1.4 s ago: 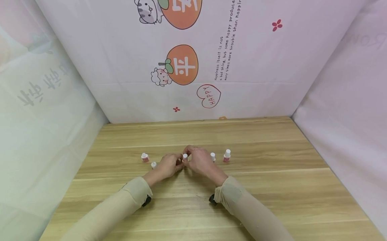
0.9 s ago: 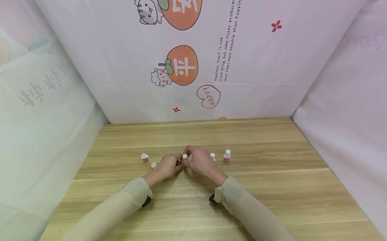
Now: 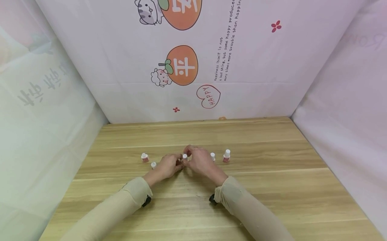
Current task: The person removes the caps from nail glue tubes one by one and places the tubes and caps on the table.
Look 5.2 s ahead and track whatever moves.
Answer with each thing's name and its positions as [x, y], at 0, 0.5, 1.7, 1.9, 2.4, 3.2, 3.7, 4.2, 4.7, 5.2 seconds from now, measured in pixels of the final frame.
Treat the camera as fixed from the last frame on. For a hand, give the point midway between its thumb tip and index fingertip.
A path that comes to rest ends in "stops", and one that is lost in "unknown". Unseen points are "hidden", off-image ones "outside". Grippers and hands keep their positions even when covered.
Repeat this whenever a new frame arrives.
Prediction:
small nail glue bottle with pink label: [184, 162] [184, 162] [186, 162] [186, 162] [184, 167] [175, 176] [164, 179] [154, 179] [145, 173] [139, 169]
white brush cap: [185, 157] [184, 157] [190, 147] [192, 145] [190, 144] [184, 152] [179, 151] [174, 151] [169, 150] [165, 151]
left hand: [187, 164] [187, 164] [189, 165] [188, 165] [187, 169] [179, 179] [168, 183] [158, 182] [148, 176] [142, 172]
right hand: [187, 157] [187, 157] [192, 147] [193, 145] [191, 145] [187, 152] [180, 151] [177, 152] [172, 152] [169, 151]

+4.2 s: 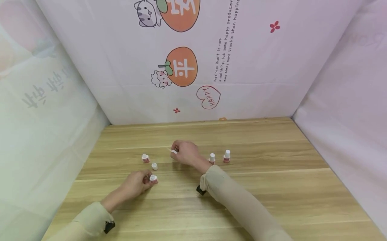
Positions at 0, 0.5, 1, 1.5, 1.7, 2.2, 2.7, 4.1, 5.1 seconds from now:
small nail glue bottle with pink label: [154, 179] [145, 174] [139, 170] stops
white brush cap: [174, 152] [169, 151] [165, 152] stops
left hand: [158, 182] [149, 177] [142, 173] [141, 173] [139, 174] [137, 179] [143, 187] [176, 174] [186, 169]
right hand: [177, 152] [172, 152] [169, 152] [170, 153] [170, 152] [175, 154] [178, 156] [186, 159] [204, 155]

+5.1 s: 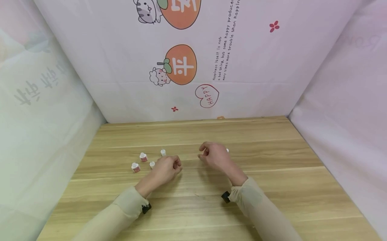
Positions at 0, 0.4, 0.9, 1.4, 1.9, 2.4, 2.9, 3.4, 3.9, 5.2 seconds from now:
small nail glue bottle with pink label: [211, 159] [211, 159] [211, 159] [209, 159] [201, 160] [193, 160] stops
left hand: [185, 168] [188, 167] [192, 165] [192, 165] [191, 166] [190, 167] [191, 167] stops
right hand: [203, 154] [210, 152] [214, 153] [212, 156] [204, 157] [197, 158] [193, 158] stops

